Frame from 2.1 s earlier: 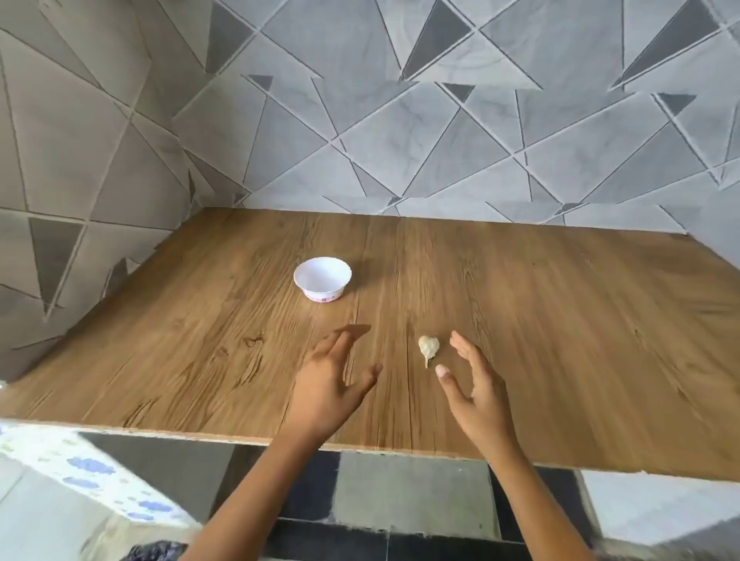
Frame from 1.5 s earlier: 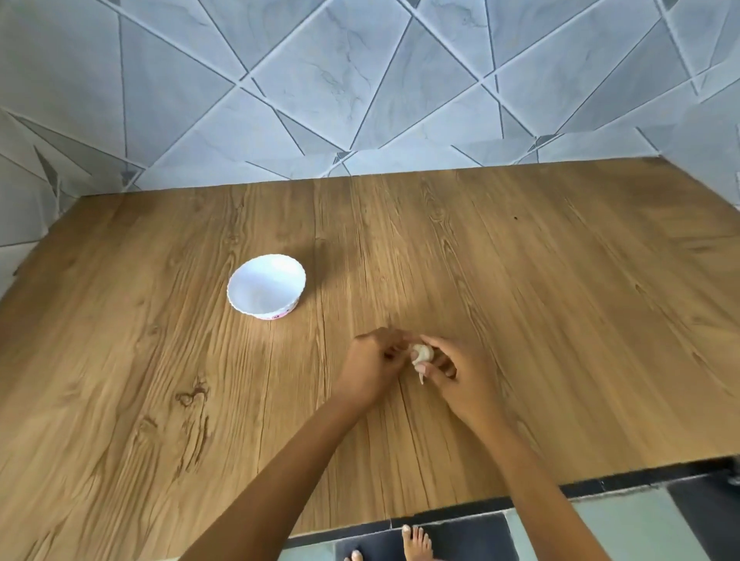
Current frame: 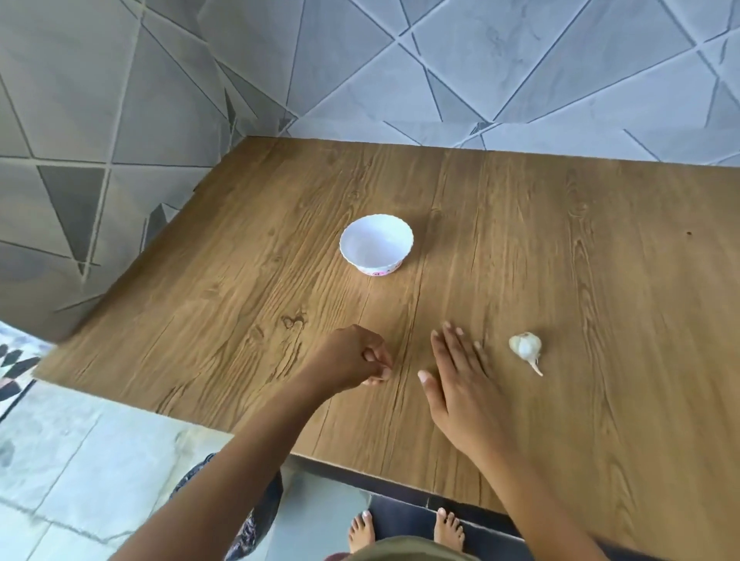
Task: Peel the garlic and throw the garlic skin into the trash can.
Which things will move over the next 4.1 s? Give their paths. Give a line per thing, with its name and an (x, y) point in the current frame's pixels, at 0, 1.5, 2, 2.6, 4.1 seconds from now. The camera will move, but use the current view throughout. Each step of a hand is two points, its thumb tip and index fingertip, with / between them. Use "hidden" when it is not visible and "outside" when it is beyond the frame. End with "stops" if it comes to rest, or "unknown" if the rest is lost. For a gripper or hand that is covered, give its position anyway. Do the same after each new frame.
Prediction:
garlic clove: hidden (429, 365) (429, 356) (420, 352) (418, 358)
left hand: (384, 372)/(386, 373) (427, 368)/(431, 357) (428, 352)/(430, 351) (427, 348)/(430, 345) (420, 354)/(418, 356)
right hand: (426, 365)/(440, 338) (431, 364)/(428, 359) (436, 354)/(431, 352) (427, 357)/(423, 350) (417, 359)/(410, 373)

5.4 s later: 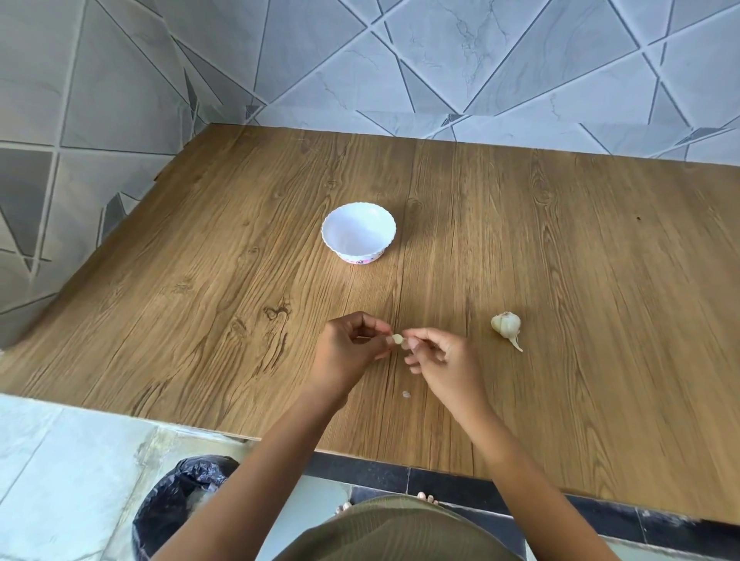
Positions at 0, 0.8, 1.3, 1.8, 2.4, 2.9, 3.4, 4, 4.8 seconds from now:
left hand: (393, 340)/(390, 332) (397, 340)/(401, 345) (395, 345)/(397, 339) (402, 344)/(405, 345) (397, 345)/(403, 342) (397, 336)/(395, 345) (401, 338)/(400, 347) (396, 339)/(393, 345) (383, 339)/(392, 334)

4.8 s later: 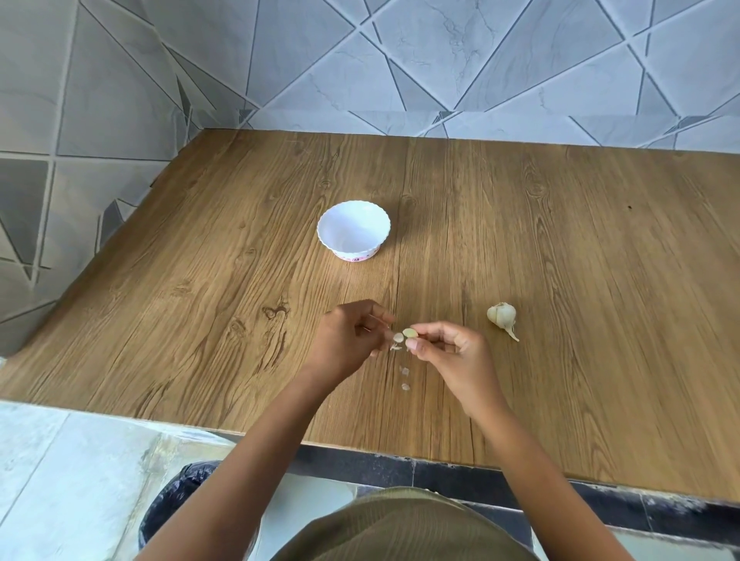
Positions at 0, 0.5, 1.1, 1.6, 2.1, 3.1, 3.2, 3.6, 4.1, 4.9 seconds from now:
garlic clove: (409, 333) (404, 336) (406, 335) (396, 335) (400, 335) (395, 335) (392, 331) (391, 332) (382, 328) (339, 302)
left hand: (381, 333)/(389, 327) (396, 336)/(402, 331) (412, 339)/(406, 328) (403, 349)/(396, 330) (397, 338)/(400, 328) (389, 335)/(394, 325) (386, 333)/(394, 323) (391, 343)/(392, 326) (378, 330)/(378, 321) (332, 319)/(335, 314)
right hand: (408, 344)/(408, 329) (406, 337)/(402, 330) (408, 331)/(402, 334) (410, 332)/(421, 349) (398, 343)/(397, 330) (399, 346)/(404, 344) (406, 346)/(404, 342) (401, 339)/(406, 338) (396, 341)/(396, 339) (373, 343)/(376, 316)

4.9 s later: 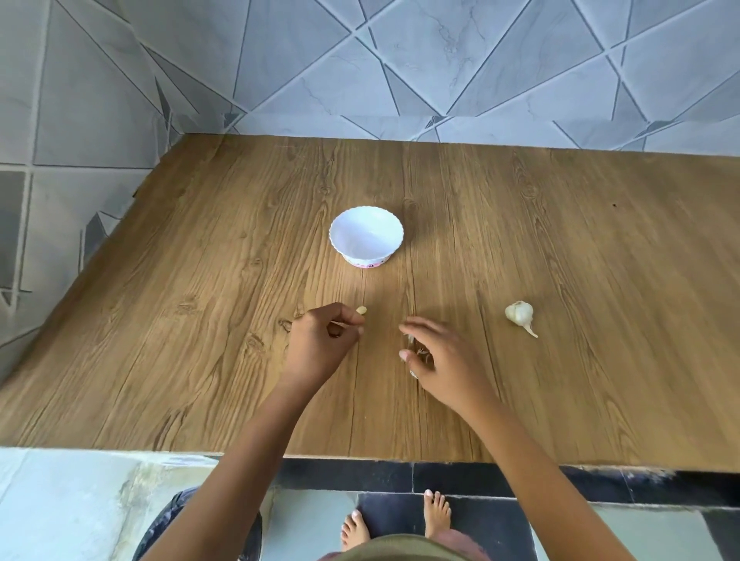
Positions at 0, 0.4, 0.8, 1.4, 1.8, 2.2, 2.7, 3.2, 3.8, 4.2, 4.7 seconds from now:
garlic skin scraps: (416, 353) (416, 353) (408, 358) (384, 352) (370, 352) (357, 355) (386, 355) (379, 363) (364, 367) (359, 367) (367, 363)
left hand: (357, 328)/(359, 322) (370, 341)/(375, 335) (377, 345)/(382, 342) (377, 334)/(394, 338) (365, 333)/(392, 333) (354, 337)/(378, 335) (385, 336)/(404, 338) (375, 343)/(402, 341) (363, 348)/(385, 345) (359, 350)/(381, 344) (367, 346)/(388, 341)
right hand: (400, 349)/(398, 321) (416, 382)/(409, 361) (418, 356)/(407, 357) (392, 347)/(376, 344) (425, 342)/(406, 328) (403, 347)/(401, 354) (397, 352)/(399, 351) (442, 397)/(438, 353) (415, 381)/(407, 338) (423, 374)/(418, 365) (428, 375)/(414, 359)

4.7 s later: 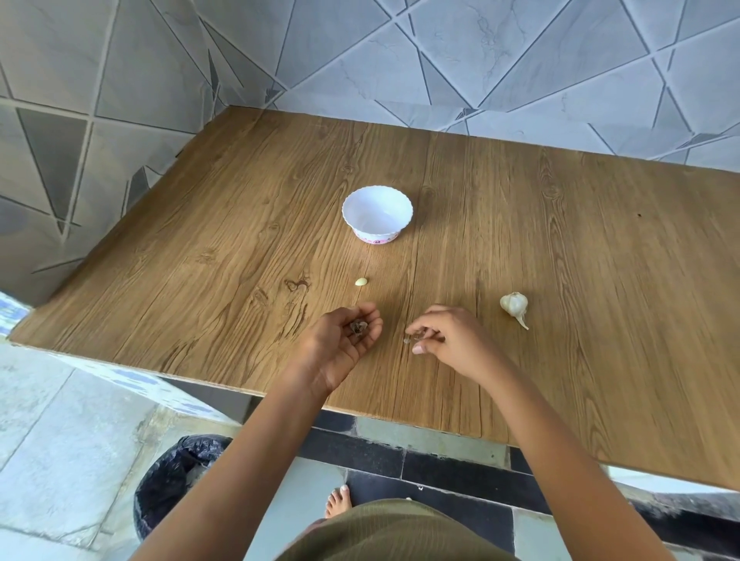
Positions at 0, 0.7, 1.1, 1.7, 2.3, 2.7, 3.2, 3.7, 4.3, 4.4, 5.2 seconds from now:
garlic skin scraps: (357, 327) (370, 332) (382, 331) (374, 328) (390, 321) (357, 326) (123, 493) hidden hidden hidden hidden
left hand: (359, 311)/(378, 309) (371, 314)/(389, 315) (383, 309)/(398, 312) (371, 307)/(395, 307) (389, 302)/(411, 306) (354, 308)/(377, 306) (118, 476)/(126, 459) (89, 521)/(88, 516) (160, 498)/(172, 483) (162, 494)/(168, 483) (101, 511)/(88, 506)
right hand: (414, 348)/(403, 332) (405, 316)/(400, 317) (391, 322)/(387, 317) (422, 334)/(423, 333) (401, 323)/(408, 321) (407, 314)/(401, 296) (191, 426)/(167, 414) (125, 477)/(112, 477) (152, 495)/(147, 494) (153, 502)/(153, 498) (139, 473)/(145, 453)

